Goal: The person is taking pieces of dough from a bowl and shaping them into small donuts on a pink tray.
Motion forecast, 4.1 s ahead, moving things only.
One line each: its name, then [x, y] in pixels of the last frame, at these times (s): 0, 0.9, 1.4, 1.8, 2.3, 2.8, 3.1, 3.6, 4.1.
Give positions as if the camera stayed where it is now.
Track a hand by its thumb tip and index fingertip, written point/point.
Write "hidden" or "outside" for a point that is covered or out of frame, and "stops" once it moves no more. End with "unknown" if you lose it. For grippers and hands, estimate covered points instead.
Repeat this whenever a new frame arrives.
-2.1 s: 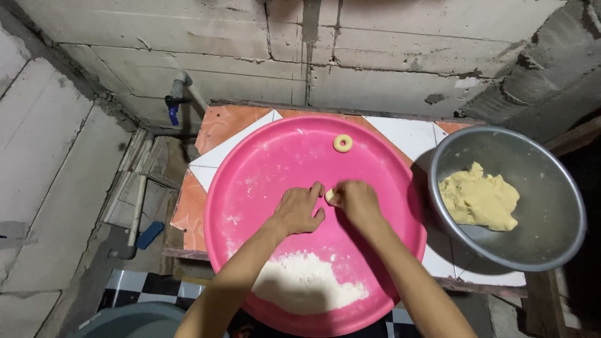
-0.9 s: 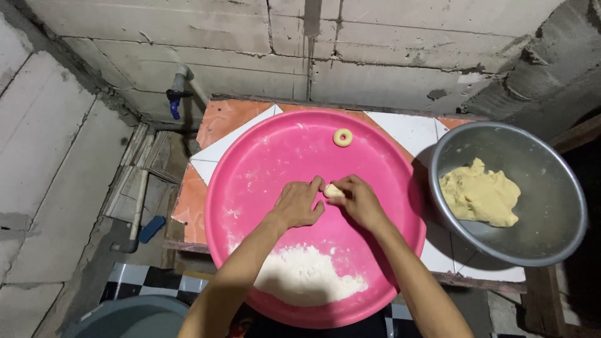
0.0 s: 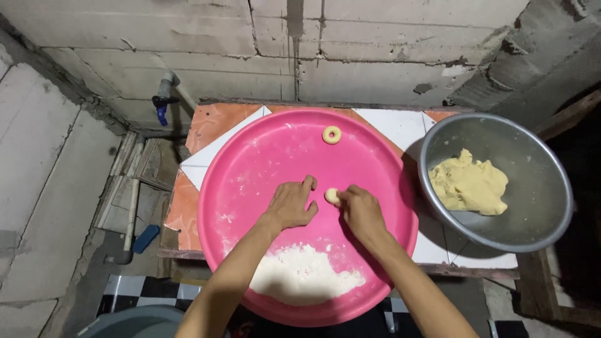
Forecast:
small dough ball: [332, 196] [323, 193] [327, 192] [306, 182] [291, 194] hidden hidden hidden hidden
left hand: [312, 204]/[311, 188] [314, 205]/[312, 189] [327, 201]/[327, 181] [299, 179]/[308, 174] [282, 169]/[295, 196] [347, 193]/[339, 170] [281, 190]/[288, 162] [276, 201]/[280, 171] [278, 200]/[279, 172]
right hand: [343, 204]/[339, 201] [328, 190]/[325, 189] [373, 214]/[375, 221] [365, 219]/[366, 225] [404, 220]/[401, 219] [357, 206]/[351, 188] [291, 189]/[298, 171] [286, 185]/[287, 164] [291, 175]/[295, 154]

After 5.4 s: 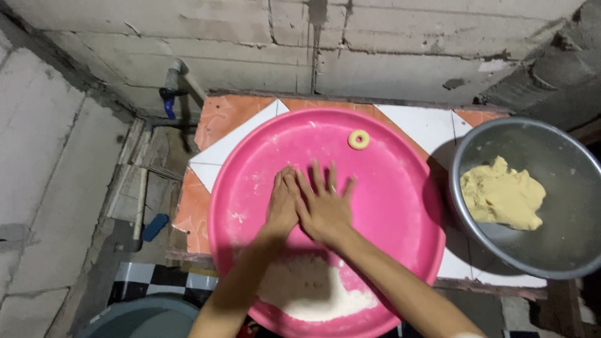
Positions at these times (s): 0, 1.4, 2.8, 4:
left hand: [295, 201]/[296, 175] [301, 200]/[299, 185] [298, 197]/[300, 183] [298, 187]/[306, 176]
right hand: [297, 199]/[297, 172] [307, 210]/[306, 183] [318, 210]/[312, 183] [432, 219]/[424, 224]

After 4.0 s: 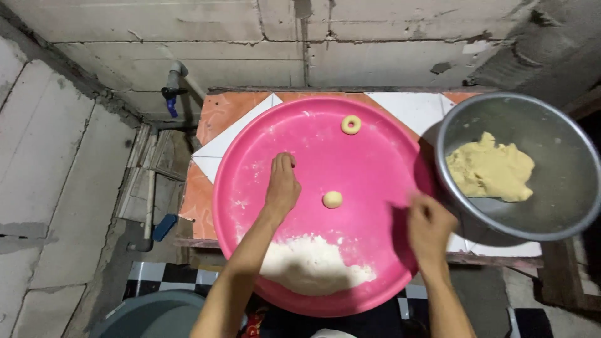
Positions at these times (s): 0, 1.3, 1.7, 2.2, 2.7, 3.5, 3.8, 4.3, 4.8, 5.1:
round pink tray: [322, 207] [320, 214] [321, 211] [318, 214] [321, 210] [317, 209] [321, 211] [318, 212] [316, 210] [312, 213]
left hand: [289, 178]/[296, 167] [371, 217]/[360, 179] [361, 210]/[342, 169] [362, 222]/[338, 177] [367, 209]/[339, 167] [388, 177]/[366, 141] [375, 218]/[353, 172] [375, 222]/[356, 176] [359, 215]/[338, 172] [356, 167]/[334, 138]
right hand: [415, 199]/[408, 205] [420, 227]/[431, 201] [421, 225]/[432, 202] [418, 227]/[428, 198] [420, 224]/[428, 197] [416, 225]/[427, 196] [417, 224]/[430, 194] [415, 223]/[425, 195] [411, 218]/[423, 193] [411, 223]/[419, 197]

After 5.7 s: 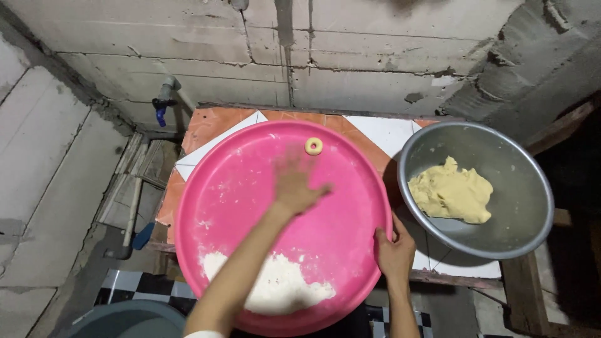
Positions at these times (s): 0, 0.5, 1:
left hand: [335, 187]/[316, 152] [340, 196]/[329, 157] [334, 182]/[321, 156]

